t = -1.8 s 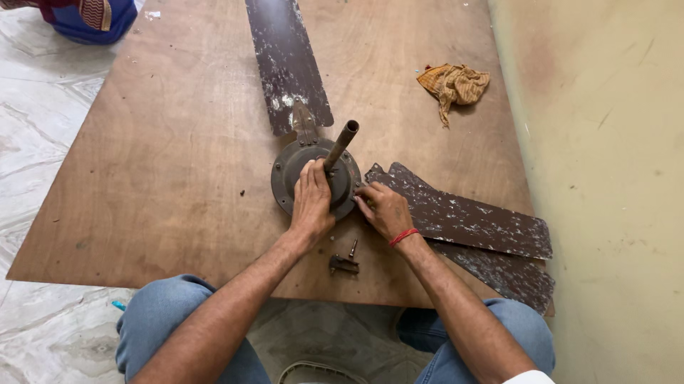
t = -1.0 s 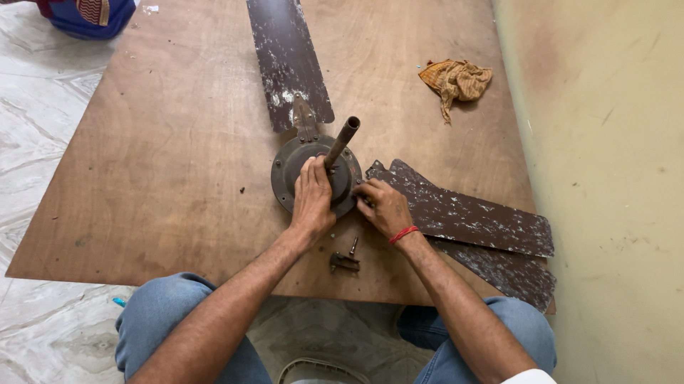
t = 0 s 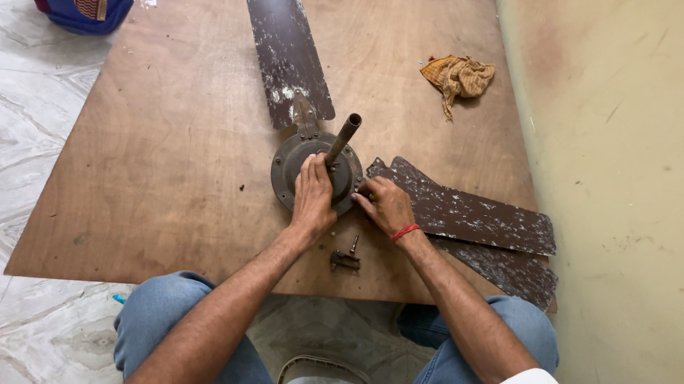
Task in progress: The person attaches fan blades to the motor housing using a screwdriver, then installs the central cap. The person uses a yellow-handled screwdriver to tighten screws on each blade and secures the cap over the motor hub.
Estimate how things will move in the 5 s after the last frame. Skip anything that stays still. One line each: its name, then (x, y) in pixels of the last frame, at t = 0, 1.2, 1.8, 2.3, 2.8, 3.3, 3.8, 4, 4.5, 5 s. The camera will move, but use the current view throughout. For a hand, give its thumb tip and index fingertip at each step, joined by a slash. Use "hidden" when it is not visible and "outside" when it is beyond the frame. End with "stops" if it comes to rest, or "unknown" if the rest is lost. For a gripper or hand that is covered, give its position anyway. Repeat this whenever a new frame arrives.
right hand: (354, 196)/(363, 192) (361, 194)/(357, 185) (361, 195)/(357, 188) (357, 195)/(360, 190) (354, 197)/(360, 187) (376, 177)/(370, 156) (374, 177)/(374, 169) (375, 182)/(374, 163) (368, 183)/(368, 168) (366, 184)/(367, 169)

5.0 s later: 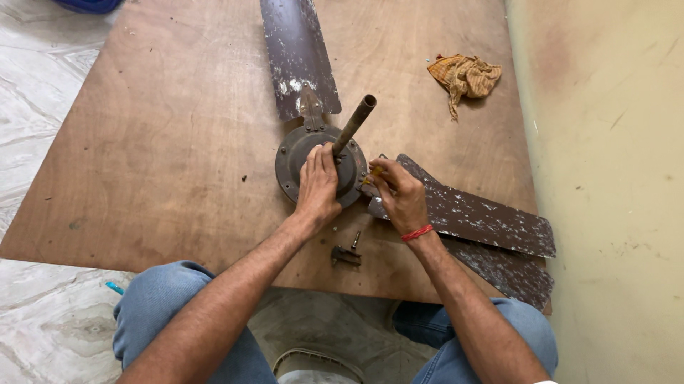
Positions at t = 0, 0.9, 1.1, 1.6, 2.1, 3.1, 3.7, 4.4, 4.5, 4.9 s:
left hand: (328, 195)/(331, 143) (329, 196)/(331, 144) (329, 196)/(332, 144) (328, 196)/(330, 143) (327, 197)/(329, 144) (340, 203)/(335, 144) (334, 200)/(333, 145) stops

